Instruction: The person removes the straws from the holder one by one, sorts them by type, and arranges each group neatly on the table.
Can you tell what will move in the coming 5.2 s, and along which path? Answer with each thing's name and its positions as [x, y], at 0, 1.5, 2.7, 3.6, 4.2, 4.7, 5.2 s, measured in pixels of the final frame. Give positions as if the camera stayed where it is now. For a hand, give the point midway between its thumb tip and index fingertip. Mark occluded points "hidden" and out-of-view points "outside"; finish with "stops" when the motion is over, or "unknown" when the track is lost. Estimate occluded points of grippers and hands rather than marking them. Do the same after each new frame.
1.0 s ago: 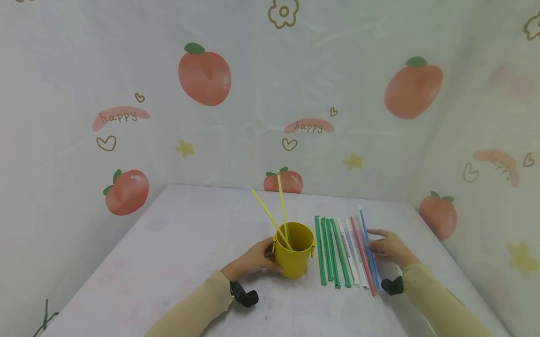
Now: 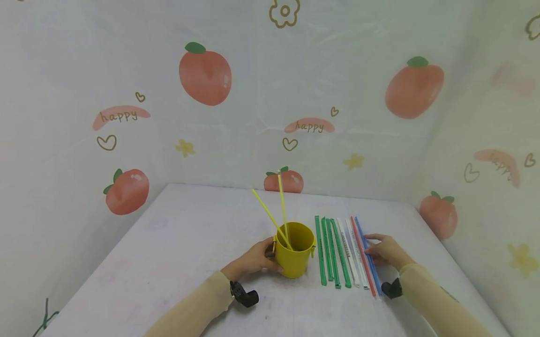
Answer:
right hand: [367, 246] [367, 247] [369, 245] [333, 203] [305, 199] [284, 207] [276, 214]

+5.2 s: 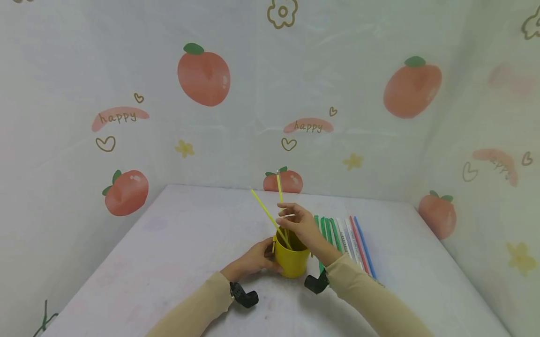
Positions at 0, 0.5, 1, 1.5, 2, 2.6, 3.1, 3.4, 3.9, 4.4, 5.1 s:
yellow straw: [273, 222] [273, 222] [272, 225] [272, 227] [272, 227] [272, 226] [280, 219] [288, 214] [303, 205] [324, 194] [363, 181]
right hand: [275, 214] [272, 218] [270, 222] [269, 227] [268, 229] [268, 228] [276, 219] [284, 214] [301, 204] [327, 187] [365, 174]

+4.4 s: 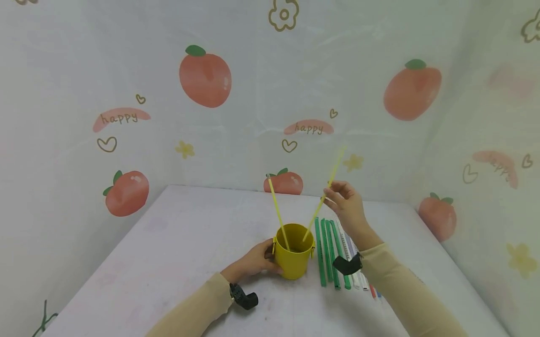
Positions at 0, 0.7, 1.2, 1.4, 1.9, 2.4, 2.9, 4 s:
yellow straw: [324, 196] [363, 183] [369, 202] [368, 214] [373, 237] [376, 247] [378, 254] [377, 259]
right hand: [327, 188] [365, 175] [368, 194] [367, 203] [370, 219] [373, 232] [375, 238] [373, 246]

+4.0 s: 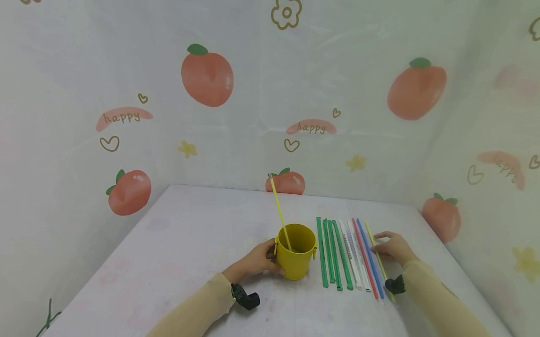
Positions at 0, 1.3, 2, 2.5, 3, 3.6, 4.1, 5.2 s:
right hand: [376, 246] [375, 247] [375, 247] [376, 247] [373, 235] [331, 202] [297, 202] [281, 209]

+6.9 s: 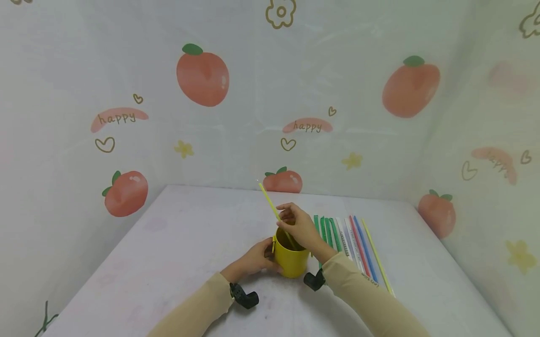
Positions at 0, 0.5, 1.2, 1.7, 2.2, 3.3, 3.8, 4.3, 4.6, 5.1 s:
yellow straw: [278, 216] [281, 215] [297, 204] [318, 194] [347, 182] [370, 217] [379, 231] [384, 248] [384, 253] [385, 256]
right hand: [275, 217] [277, 215] [295, 201] [319, 187] [350, 175] [369, 200] [377, 214] [381, 231] [381, 238] [381, 241]

